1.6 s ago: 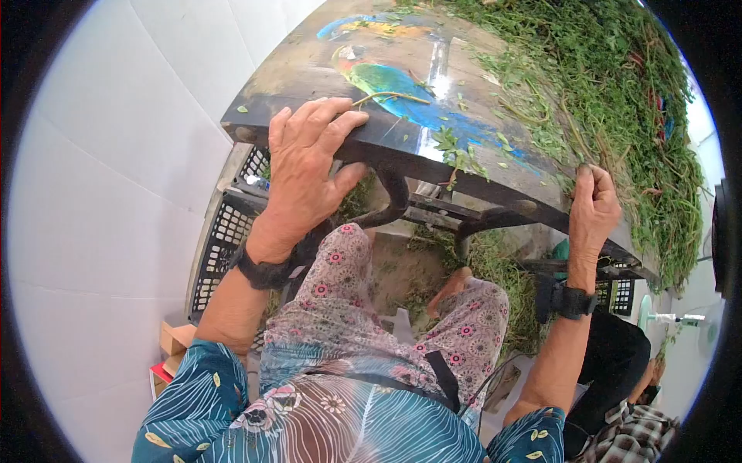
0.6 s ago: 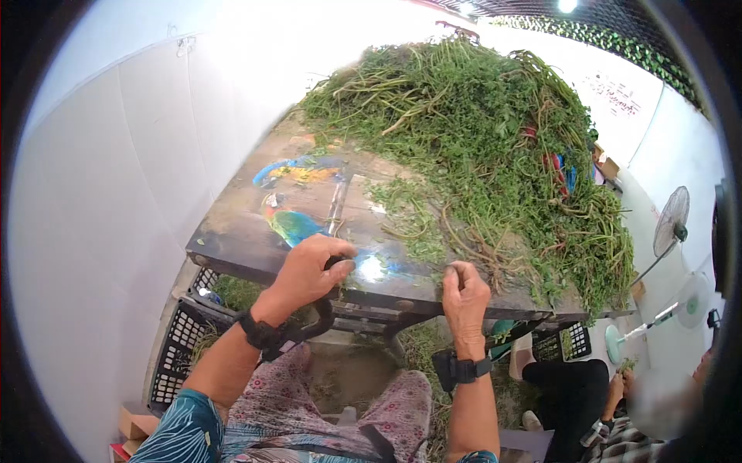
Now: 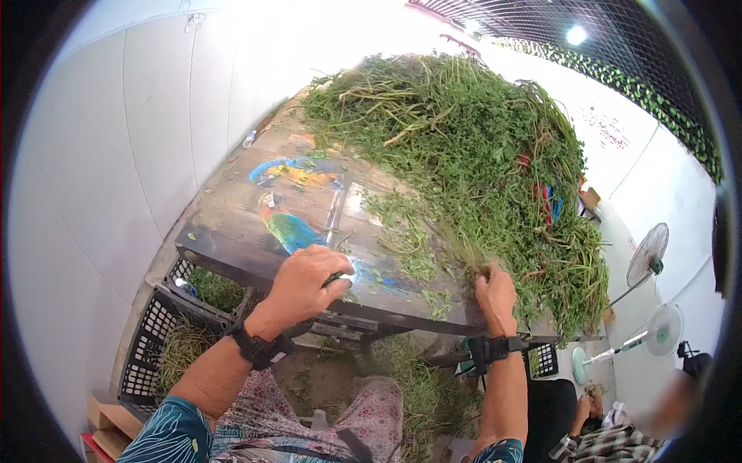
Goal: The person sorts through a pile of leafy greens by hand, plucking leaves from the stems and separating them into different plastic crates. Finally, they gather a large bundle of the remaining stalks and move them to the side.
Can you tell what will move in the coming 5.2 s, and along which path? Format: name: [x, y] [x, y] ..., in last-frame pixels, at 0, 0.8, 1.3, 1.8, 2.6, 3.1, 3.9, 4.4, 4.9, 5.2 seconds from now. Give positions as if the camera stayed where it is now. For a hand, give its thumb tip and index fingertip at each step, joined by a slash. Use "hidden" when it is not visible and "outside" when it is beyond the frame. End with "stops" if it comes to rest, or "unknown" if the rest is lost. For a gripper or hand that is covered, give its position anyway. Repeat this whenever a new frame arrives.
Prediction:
leafy plant with brown root clump: [464, 249] [447, 231] [399, 265] [399, 257] [428, 270] [401, 278] [403, 283] [396, 258] [396, 251] [464, 251]
left hand: [345, 284]/[347, 271] [343, 283]/[347, 272] [372, 260]/[389, 231] [377, 276]/[375, 271] [356, 257]/[354, 259] [360, 265]/[361, 251] [361, 271]/[356, 265] [365, 275]/[350, 269] [364, 269]/[348, 264] [356, 262]/[351, 260]
right hand: [480, 275]/[488, 269] [465, 248]/[459, 247] [413, 298]/[408, 288] [415, 260]/[407, 252] [437, 278]/[428, 251] [400, 281]/[397, 271] [402, 287]/[401, 279] [401, 260]/[403, 250] [401, 248]/[400, 243] [475, 243]/[469, 241]

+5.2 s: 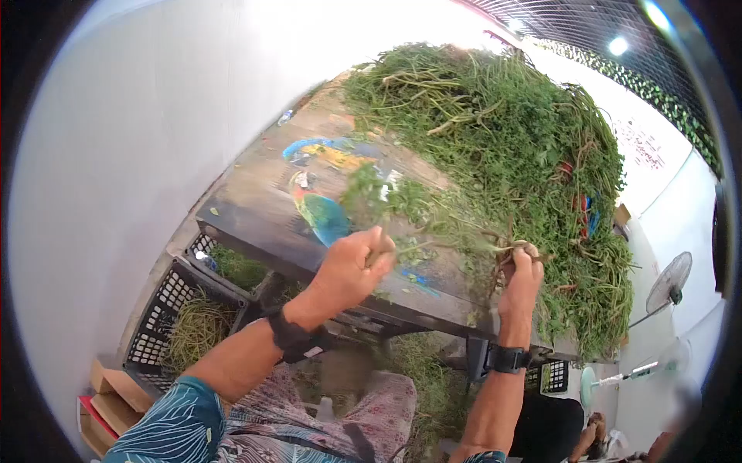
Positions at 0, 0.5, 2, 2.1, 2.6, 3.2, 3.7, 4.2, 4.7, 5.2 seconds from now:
leafy plant with brown root clump: [501, 255] [507, 274] [520, 356] [514, 378] hidden hidden hidden hidden hidden hidden
bunch of leafy green stems: [373, 218] [366, 210] [360, 224] [359, 224] [363, 218] [363, 217] [359, 217] [358, 218] [363, 222] [365, 223]
left hand: [392, 256]/[386, 253] [392, 241]/[395, 239] [388, 244]/[381, 254] [387, 240]/[387, 250] [392, 241]/[396, 232] [385, 257]/[395, 246] [385, 251]/[390, 244] [386, 241]/[390, 242] [379, 239]/[385, 243] [385, 242]/[394, 242]
right hand: [516, 249]/[510, 246] [533, 267]/[531, 260] [536, 341]/[536, 333] [529, 369]/[527, 362] [500, 376]/[497, 373] [445, 237]/[443, 228] [426, 257]/[418, 256] [414, 264]/[413, 255] [457, 263]/[451, 245] [493, 245]/[493, 238]

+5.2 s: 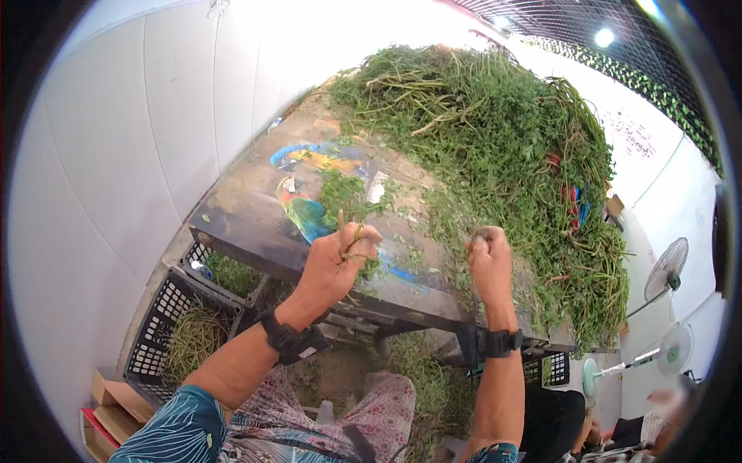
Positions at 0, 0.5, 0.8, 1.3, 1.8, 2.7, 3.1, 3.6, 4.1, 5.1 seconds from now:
bunch of leafy green stems: [349, 222] [351, 225] [354, 224] [336, 221] [280, 200] [295, 220] [287, 217] [290, 223] [309, 225] [305, 214]
left hand: [369, 240]/[378, 239] [372, 247]/[379, 240] [376, 250]/[380, 235] [319, 193]/[332, 197] [265, 176]/[273, 182] [315, 223]/[312, 222] [301, 195]/[316, 201] [304, 211]/[301, 211] [325, 233]/[328, 221] [322, 225]/[321, 221]
right hand: [480, 239]/[479, 232] [477, 226]/[483, 211] [392, 247]/[396, 227] [495, 275]/[493, 267] [547, 262]/[544, 256] [424, 196]/[427, 181] [343, 224]/[337, 214] [378, 236]/[382, 226] [338, 240]/[339, 236] [440, 256]/[445, 239]

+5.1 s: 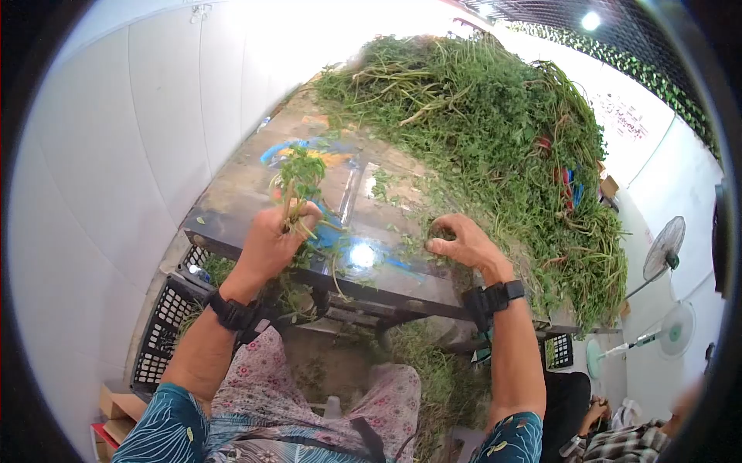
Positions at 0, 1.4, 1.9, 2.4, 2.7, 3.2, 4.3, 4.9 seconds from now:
bunch of leafy green stems: [297, 208] [287, 206] [292, 207] [294, 216] [292, 213] [288, 215] [432, 391] [398, 377]
left hand: [314, 219]/[314, 215] [301, 204]/[304, 205] [307, 207]/[306, 209] [308, 207]/[308, 205] [307, 206]/[308, 205] [297, 203]/[301, 202] [454, 377]/[452, 386] [420, 369]/[419, 374]
right hand: [434, 242]/[439, 226] [354, 280]/[355, 248] [540, 328]/[548, 314] [507, 357]/[505, 350] [439, 372]/[437, 366] [409, 391]/[406, 381] [481, 389]/[473, 381] [426, 385]/[424, 372]

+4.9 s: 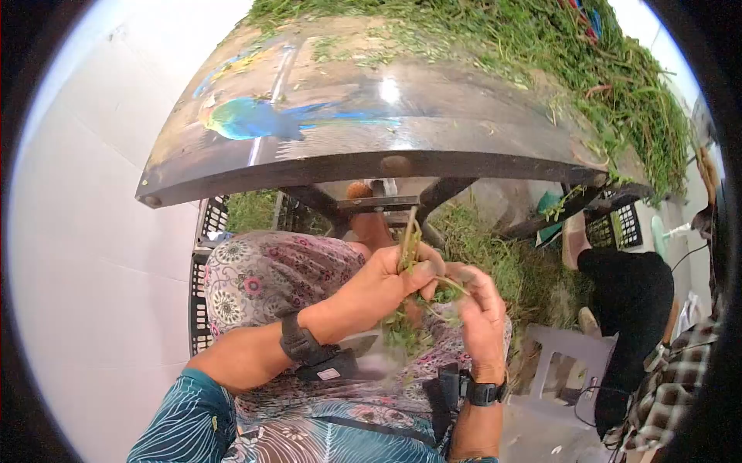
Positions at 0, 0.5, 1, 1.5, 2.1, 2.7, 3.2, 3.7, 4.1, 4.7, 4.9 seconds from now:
bunch of leafy green stems: [412, 287] [406, 287] [388, 281] [400, 286] [399, 285] [401, 286] [402, 285] [406, 279] [403, 292] [398, 297] [407, 293]
left hand: [437, 268]/[441, 276] [421, 277]/[422, 281] [405, 261]/[409, 259] [415, 285]/[423, 280] [411, 286]/[416, 283] [412, 289]/[418, 287] [411, 285]/[415, 280] [408, 286]/[413, 281] [408, 303]/[419, 296] stops
right hand: [460, 292]/[454, 271] [452, 274]/[453, 261] [487, 263]/[486, 259] [433, 284]/[436, 277] [432, 299]/[433, 279] [433, 300]/[432, 288] [441, 284]/[435, 277] [433, 291]/[426, 278] [439, 296]/[432, 289] [416, 302]/[419, 290] [438, 292]/[439, 282]

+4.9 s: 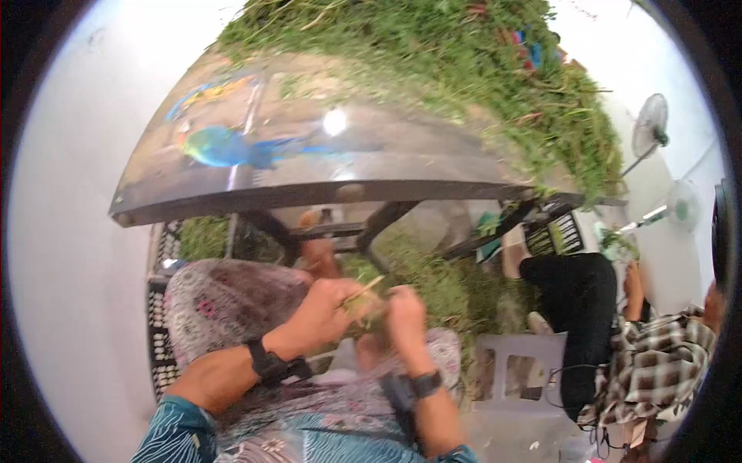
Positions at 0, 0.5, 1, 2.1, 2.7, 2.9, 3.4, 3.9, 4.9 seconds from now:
bunch of leafy green stems: [362, 303] [344, 287] [333, 292] [336, 300] [347, 298] [340, 291] [346, 295] [337, 288] [331, 284]
long leafy sprig: hidden hidden hidden [384, 311] [387, 299] [396, 298] [376, 308] hidden hidden
left hand: [366, 309]/[370, 303] [357, 289]/[362, 291] [340, 275]/[351, 262] [355, 281]/[354, 294] [361, 297]/[354, 303] [350, 287]/[344, 289] [360, 295]/[365, 292] [350, 289]/[350, 296] [347, 280]/[347, 288]
right hand: [388, 303]/[389, 294] [372, 301]/[372, 293] [455, 184]/[448, 178] [424, 271]/[416, 277] [426, 255]/[423, 262] [437, 252]/[433, 259] [405, 264]/[403, 269] [384, 268]/[381, 264] [387, 292]/[382, 282]

